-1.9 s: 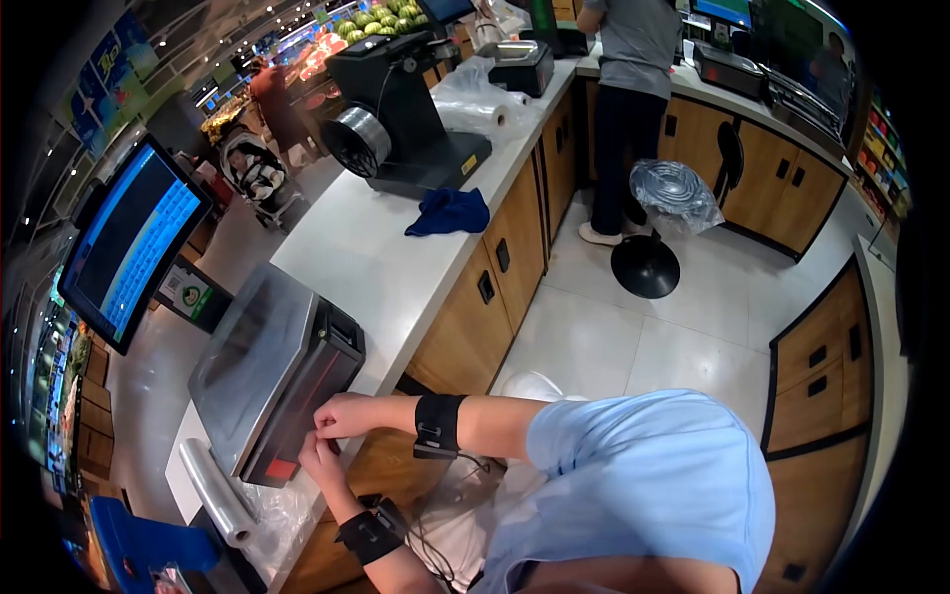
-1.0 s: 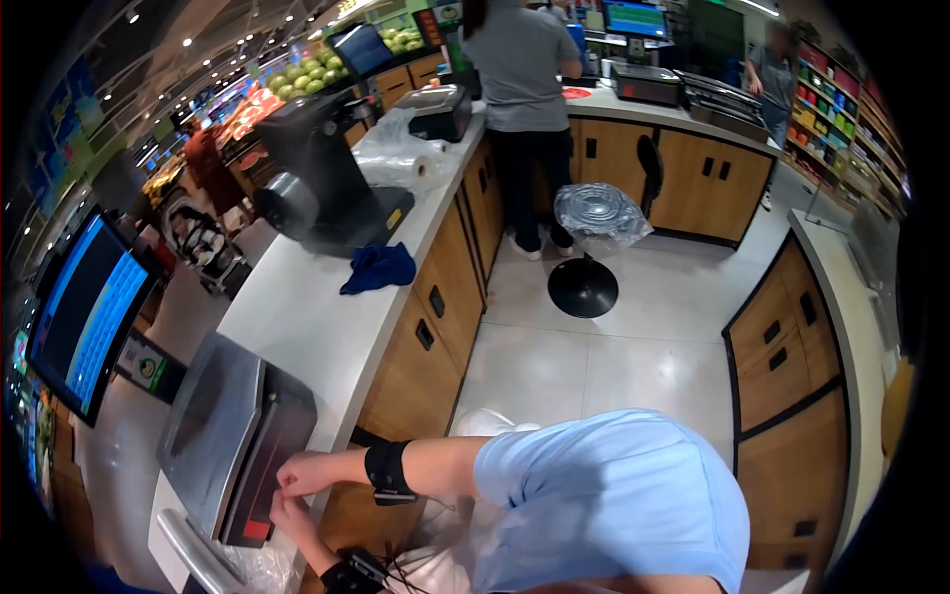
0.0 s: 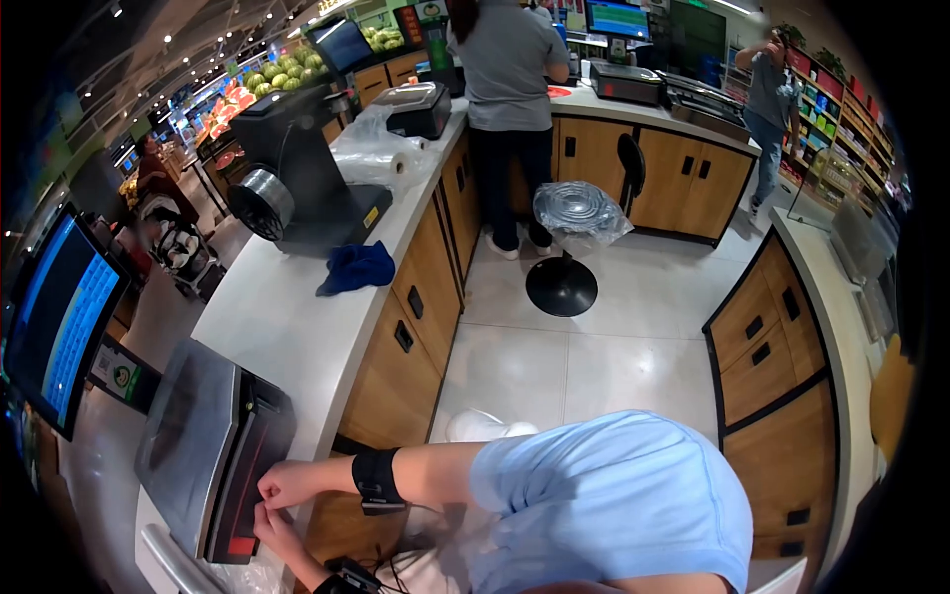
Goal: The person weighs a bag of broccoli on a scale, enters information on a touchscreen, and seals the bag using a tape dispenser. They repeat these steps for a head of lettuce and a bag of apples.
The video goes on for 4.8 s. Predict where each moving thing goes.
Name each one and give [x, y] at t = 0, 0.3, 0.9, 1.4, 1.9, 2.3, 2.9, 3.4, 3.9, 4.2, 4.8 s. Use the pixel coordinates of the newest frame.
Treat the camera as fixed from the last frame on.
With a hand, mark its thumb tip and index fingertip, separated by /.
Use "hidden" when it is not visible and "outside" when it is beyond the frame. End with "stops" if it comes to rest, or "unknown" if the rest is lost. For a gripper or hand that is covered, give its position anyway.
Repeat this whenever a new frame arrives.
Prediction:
left hand: [264, 498]/[277, 504] [266, 498]/[278, 504] [271, 505]/[271, 501] [268, 505]/[275, 505] [268, 500]/[275, 499] [267, 497]/[279, 501] [266, 503]/[269, 502] [267, 506]/[269, 505] [271, 505]/[272, 504] [276, 503]/[279, 508] [293, 488]/[297, 495]
right hand: [270, 504]/[275, 498] [270, 503]/[275, 497] [272, 504]/[278, 499] [273, 504]/[278, 499] [272, 502]/[278, 498] [269, 502]/[273, 498] [266, 500]/[273, 500] [268, 503]/[273, 500] [270, 503]/[272, 499] [267, 503]/[274, 500] [239, 466]/[253, 473]

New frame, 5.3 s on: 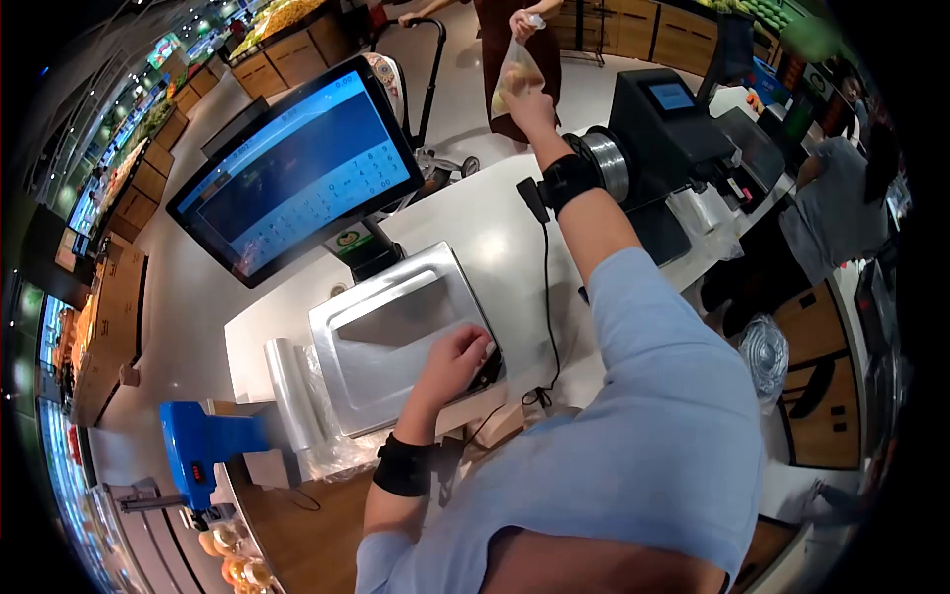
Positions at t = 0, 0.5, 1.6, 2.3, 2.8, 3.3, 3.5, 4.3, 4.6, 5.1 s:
clear plastic bag of apples: [515, 82] [509, 139] [442, 301] [407, 330] [416, 328] [416, 328] [416, 328] [416, 328] [421, 326] [391, 346]
left hand: [484, 336]/[488, 340] [457, 358]/[463, 361] [330, 341]/[337, 337] [293, 380]/[299, 378] [291, 353]/[295, 351] [244, 268]/[233, 259] [242, 254]/[232, 243] [447, 292]/[390, 258] [460, 292]/[410, 261] [387, 287]/[393, 287]
right hand: [499, 94]/[529, 89] [496, 91]/[524, 89] [435, 208]/[435, 218] [405, 269]/[395, 274] [475, 260]/[463, 254] [561, 266]/[547, 269] [579, 273]/[567, 275] [552, 328]/[552, 328] [512, 372]/[515, 361] [498, 373]/[501, 367]

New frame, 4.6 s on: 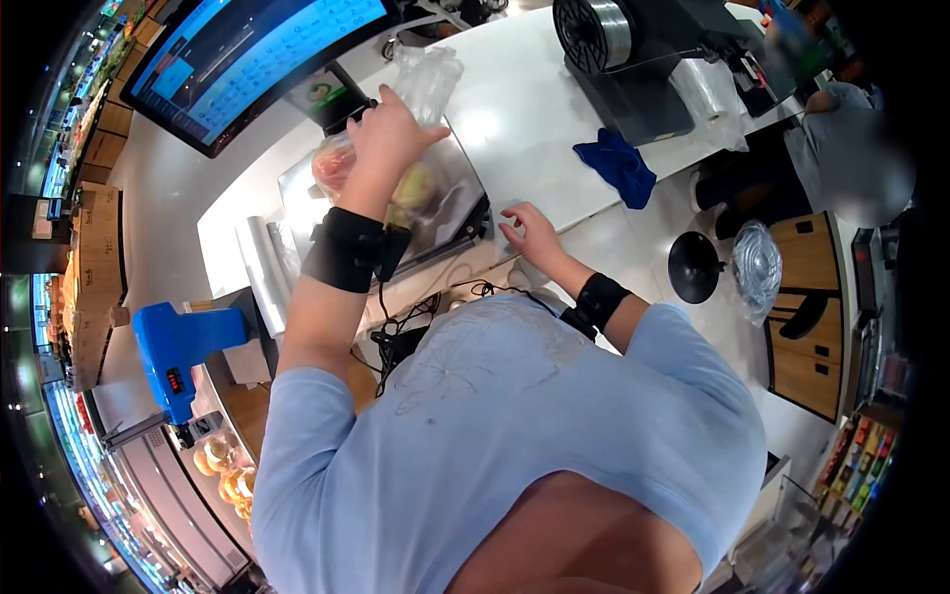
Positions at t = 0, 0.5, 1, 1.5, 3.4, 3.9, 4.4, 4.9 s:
clear plastic bag of apples: [401, 178] [369, 203] [308, 200] [352, 190] [389, 391] [310, 415] [256, 415] [236, 417]
white printed price label: hidden hidden [505, 234] [415, 111] hidden hidden [256, 451] [232, 450]
left hand: [445, 126]/[387, 98] [361, 126]/[368, 126] [213, 162]/[226, 188] [211, 155]/[236, 183] [364, 433]/[294, 407] [255, 468]/[252, 476] [195, 448]/[193, 452] [174, 440]/[175, 446]
right hand: [503, 223]/[506, 212] [488, 225]/[490, 217] [505, 213]/[509, 215] [422, 109]/[423, 81] [301, 423]/[305, 424] [259, 468]/[259, 459] [204, 448]/[207, 441] [194, 432]/[197, 429]

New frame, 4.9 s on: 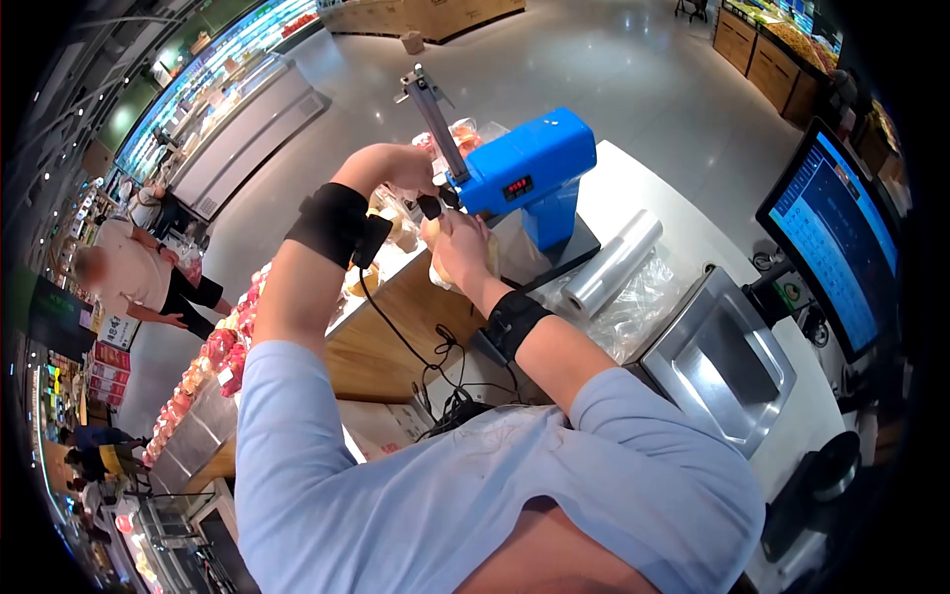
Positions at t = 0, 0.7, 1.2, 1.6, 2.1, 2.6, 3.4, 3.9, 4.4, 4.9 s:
clear plastic bag of apples: [445, 249] [441, 247] [471, 285] [652, 379] [824, 431] [811, 412] [798, 402] [796, 403] [798, 413] [798, 413]
white printed price label: [439, 278] [444, 275] [499, 335] [709, 446] hidden hidden hidden hidden hidden hidden
left hand: [432, 191]/[413, 186] [429, 189]/[418, 193] [483, 227]/[473, 230] [739, 320]/[740, 291] [781, 432]/[803, 412] [736, 462]/[738, 453] [702, 487]/[701, 477] [705, 505]/[704, 496] [702, 500]/[699, 493] [666, 480]/[650, 476]
right hand: [441, 214]/[441, 215] [440, 215]/[436, 216] [495, 260]/[489, 266] [718, 348]/[697, 359] [866, 435]/[859, 428] [849, 409]/[844, 404] [818, 413]/[818, 411] [816, 406]/[823, 401] [794, 434]/[791, 438] [689, 499]/[686, 506]

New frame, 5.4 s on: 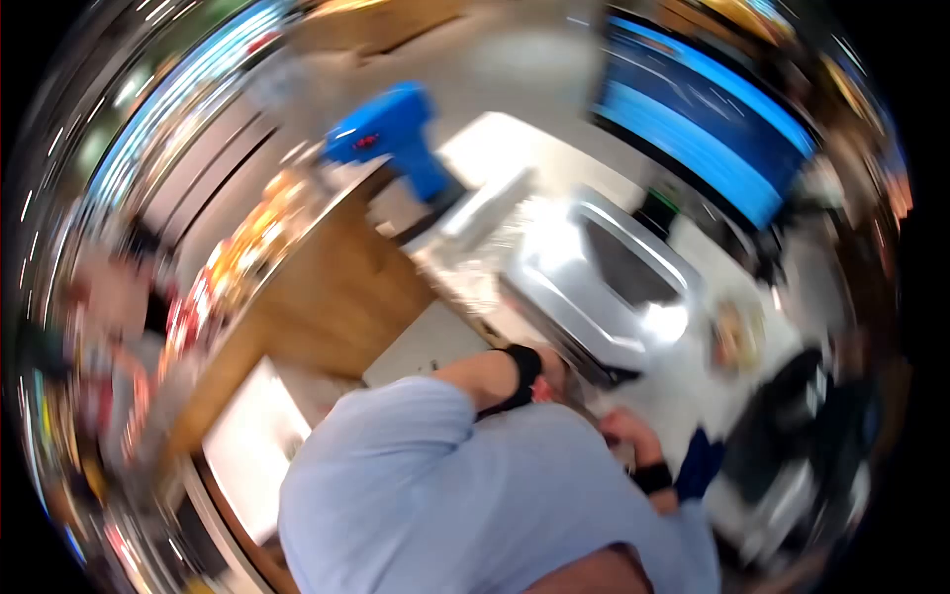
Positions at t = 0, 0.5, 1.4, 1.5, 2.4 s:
left hand: [564, 397]/[546, 391] [574, 412]/[559, 410] [554, 390]/[549, 388] [563, 394]/[545, 394] [577, 398]/[549, 398]

